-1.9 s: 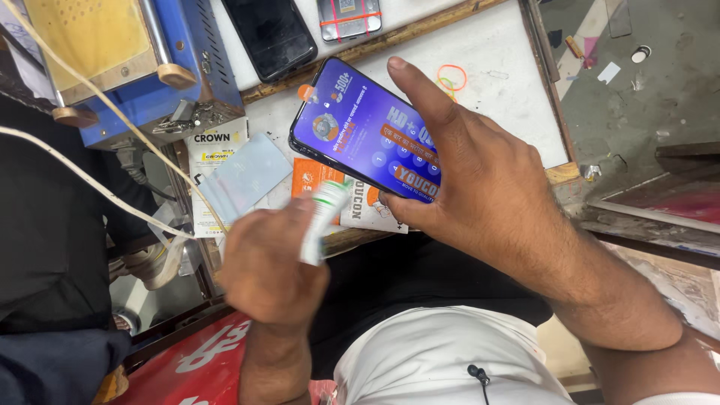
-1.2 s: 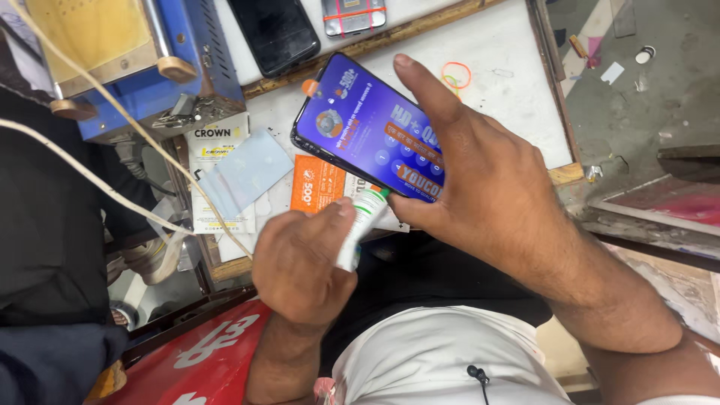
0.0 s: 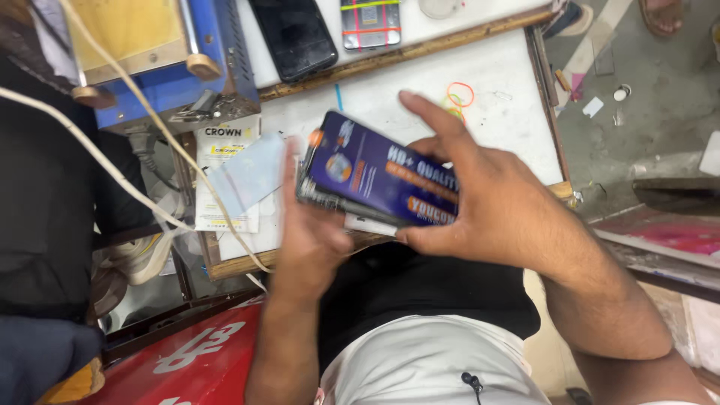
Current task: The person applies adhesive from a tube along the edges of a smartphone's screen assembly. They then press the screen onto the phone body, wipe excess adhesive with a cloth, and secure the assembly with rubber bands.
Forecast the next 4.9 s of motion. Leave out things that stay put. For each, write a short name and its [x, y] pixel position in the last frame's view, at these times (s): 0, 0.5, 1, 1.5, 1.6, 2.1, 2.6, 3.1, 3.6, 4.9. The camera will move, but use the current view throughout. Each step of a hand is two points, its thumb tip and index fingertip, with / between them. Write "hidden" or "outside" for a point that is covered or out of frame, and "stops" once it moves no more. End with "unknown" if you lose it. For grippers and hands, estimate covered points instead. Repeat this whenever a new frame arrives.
smartphone with printed screen film: [382, 174] [351, 174] [381, 176] [400, 177] [408, 174] [424, 169] [420, 163] [417, 163] [421, 163] [447, 151]
adhesive tube with green nozzle: hidden hidden hidden hidden [298, 179] [303, 174] [347, 295] [434, 276] [420, 265] [348, 203]
white charging cable: [231, 225] [264, 277] [282, 278] [291, 279] [283, 272] [321, 277] [368, 265] [288, 250] [282, 239] [355, 270]
left hand: [336, 232]/[292, 146] [327, 209]/[317, 128] [359, 216]/[350, 127] [360, 244]/[346, 126] [338, 256]/[339, 132] [303, 173]/[283, 156] [315, 283]/[300, 265] [392, 282]/[427, 254] [371, 274]/[404, 241] [345, 208]/[343, 181]
right hand: [408, 243]/[415, 94] [441, 235]/[473, 116] [468, 235]/[466, 131] [481, 235]/[483, 134] [490, 238]/[493, 136] [495, 239]/[520, 134] [489, 240]/[517, 133] [477, 241]/[517, 135] [478, 243]/[517, 136] [514, 224]/[546, 123]

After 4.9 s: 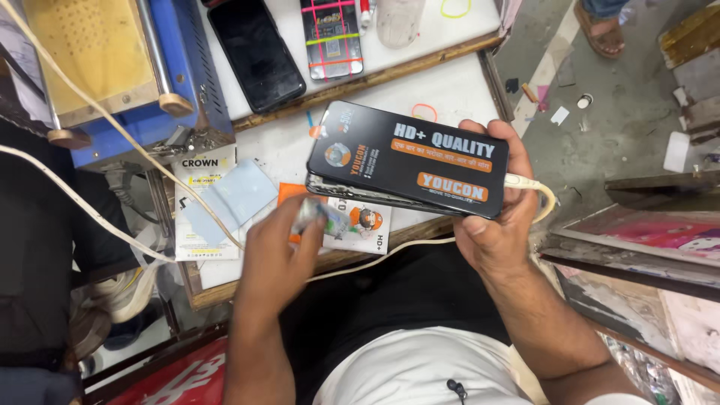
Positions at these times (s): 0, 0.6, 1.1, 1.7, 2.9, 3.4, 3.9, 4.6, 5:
smartphone with printed screen film: [407, 160] [392, 228] [412, 209] [417, 207] [414, 205] [431, 172] [414, 176] [414, 178] [392, 176]
adhesive tube with green nozzle: [323, 216] [320, 200] [316, 184] [316, 184] hidden [302, 204] [336, 311] [426, 276] [431, 249]
white charging cable: [326, 275] [237, 221] [255, 223] [254, 223] [231, 224] [335, 261] [338, 254] [316, 243] [300, 245]
left hand: [321, 221]/[317, 196] [378, 297]/[398, 184] [399, 275]/[407, 158] [411, 275]/[411, 158] [393, 278]/[393, 151] [290, 199]/[276, 184] [323, 310]/[313, 283] [409, 299]/[421, 263] [410, 260]/[433, 228]
right hand: [471, 221]/[494, 128] [460, 260]/[442, 161] [432, 258]/[423, 151] [438, 243]/[428, 156] [440, 244]/[453, 146] [454, 211]/[480, 121] [428, 218]/[461, 124] [422, 215]/[459, 131] [434, 177]/[431, 133]

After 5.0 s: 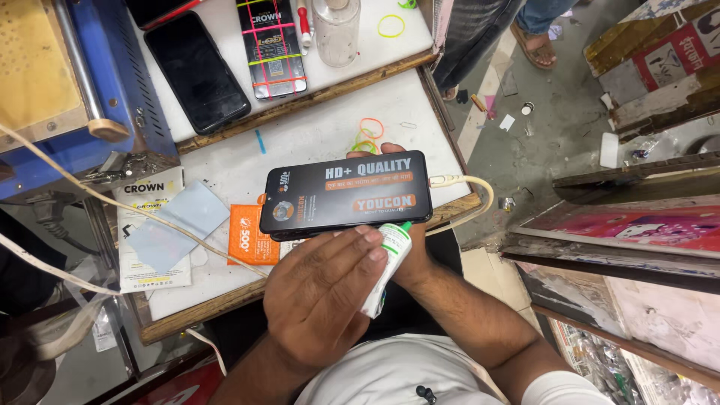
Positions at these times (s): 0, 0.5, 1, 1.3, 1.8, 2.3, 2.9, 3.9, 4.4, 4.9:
smartphone with printed screen film: [347, 195] [330, 188] [331, 190] [330, 193] [335, 195] [334, 200] [337, 203] [319, 217] [340, 191] [297, 239]
adhesive tube with green nozzle: [386, 264] [371, 237] [370, 239] [368, 242] [219, 192] [210, 200] stops
white charging cable: [257, 270] [254, 268] [260, 274] [261, 275] [315, 283] [331, 265] [342, 258] [187, 211] [295, 289] [186, 331]
left hand: [362, 278]/[377, 247] [344, 255]/[359, 226] [342, 256]/[356, 229] [337, 258]/[350, 233] [217, 198]/[179, 161] [333, 245]/[343, 181] [337, 254]/[345, 189] [305, 250]/[329, 216] [232, 241]/[211, 241] [269, 260]/[253, 237]
right hand: [385, 194]/[381, 152] [354, 194]/[361, 152] [353, 198]/[360, 156] [351, 202]/[359, 158] [348, 220]/[359, 158] [344, 233]/[345, 163] [344, 244]/[342, 164] [382, 236]/[365, 196] [373, 218]/[360, 207] [317, 272]/[308, 248]

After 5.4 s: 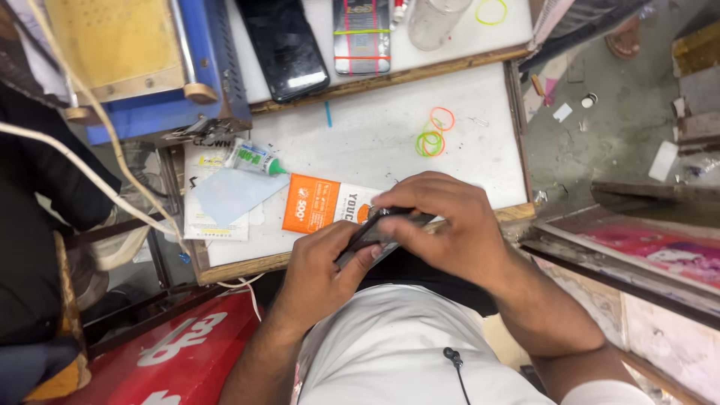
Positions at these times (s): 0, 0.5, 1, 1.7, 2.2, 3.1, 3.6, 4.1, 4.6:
smartphone with printed screen film: [377, 231] [356, 222] [374, 210] [382, 215] [429, 185] [421, 204] [396, 236] [393, 235] [390, 266]
white charging cable: [169, 219] [247, 283] [253, 283] [364, 301] [366, 264] [363, 260] [379, 289] [372, 287] [350, 283]
left hand: [374, 249]/[365, 236] [346, 222]/[357, 213] [372, 213]/[374, 205] [372, 192]/[373, 177] [403, 323]/[407, 309] [408, 318]/[413, 305] [373, 193]/[383, 190] [376, 218]/[374, 200] [380, 270]/[372, 258]
right hand: [404, 213]/[398, 189] [394, 227]/[379, 196] [418, 198]/[369, 197] [420, 205]/[369, 206] [463, 182]/[399, 172] [456, 199]/[391, 194] [450, 227]/[370, 238] [423, 243]/[384, 219] [429, 262]/[407, 245]

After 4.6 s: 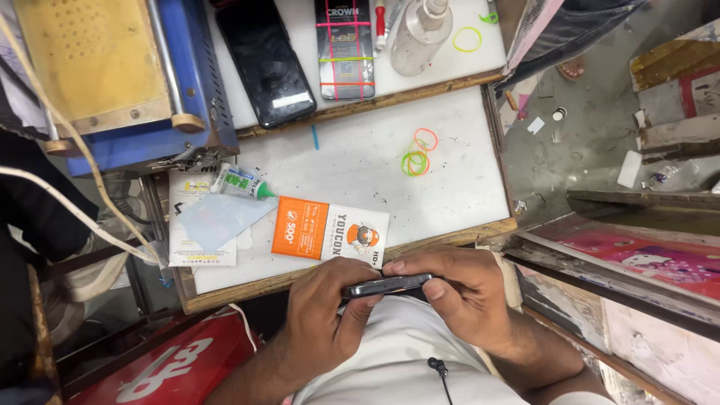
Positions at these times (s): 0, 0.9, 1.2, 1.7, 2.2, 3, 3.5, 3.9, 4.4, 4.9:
smartphone with printed screen film: [387, 286] [294, 228] [318, 232] [327, 231] [374, 251] [348, 231] [312, 195] [402, 221] [408, 263] [378, 249]
orange rubber band: [425, 138] [425, 138] [425, 138] [443, 133] [426, 157] [393, 207] [330, 187] [423, 212] [414, 267] [383, 265]
white charging cable: [346, 302] [306, 296] [320, 300] [326, 298] [354, 322] [343, 317] [340, 295] [353, 309] [368, 326] [316, 323]
left hand: [377, 290]/[368, 278] [306, 228]/[299, 204] [324, 228]/[321, 203] [330, 223]/[332, 202] [368, 244]/[373, 200] [344, 213]/[342, 184] [314, 206]/[298, 170] [400, 235]/[391, 212] [413, 261]/[408, 230] [378, 245]/[364, 203]
right hand: [426, 282]/[403, 264] [432, 180]/[432, 161] [436, 159]/[438, 151] [444, 153]/[445, 142] [409, 220]/[416, 211] [418, 239]/[405, 225] [475, 209]/[431, 201] [444, 197]/[417, 192] [494, 201]/[443, 214] [407, 214]/[397, 200]

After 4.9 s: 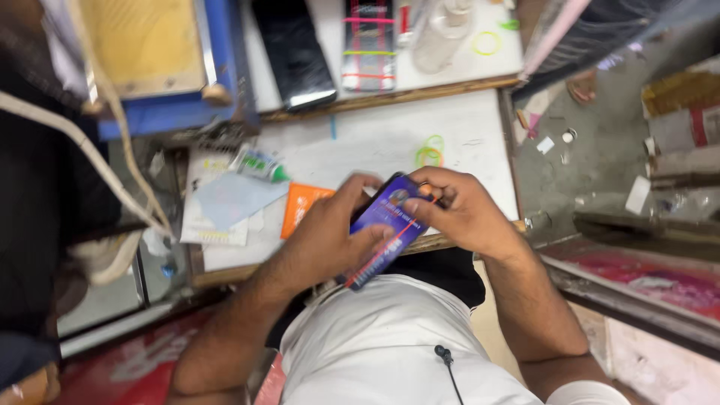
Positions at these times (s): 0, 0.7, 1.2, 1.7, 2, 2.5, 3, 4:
smartphone with printed screen film: [385, 231] [307, 218] [333, 213] [378, 231] [384, 232] [373, 255] [283, 161] [395, 263]
orange rubber band: [388, 246] [296, 229] [322, 218] [365, 231] [369, 233] [357, 254] [271, 181] [383, 258]
orange rubber band: [429, 160] [429, 160] [431, 154] [411, 207] [414, 210] [419, 214] [328, 177] [407, 263]
white charging cable: [321, 295] [210, 211] [261, 197] [309, 194] [329, 173] [337, 178] [176, 154] [315, 213]
left hand: [386, 223]/[376, 184] [283, 207]/[282, 191] [322, 189]/[317, 174] [375, 209]/[372, 190] [389, 220]/[387, 195] [380, 246]/[383, 221] [256, 154]/[240, 129] [407, 253]/[396, 228]
right hand: [415, 200]/[406, 188] [407, 212]/[399, 202] [436, 164]/[439, 159] [417, 185]/[412, 194] [415, 185]/[410, 195] [444, 190]/[434, 210] [469, 225]/[447, 224] [437, 213]/[416, 215]

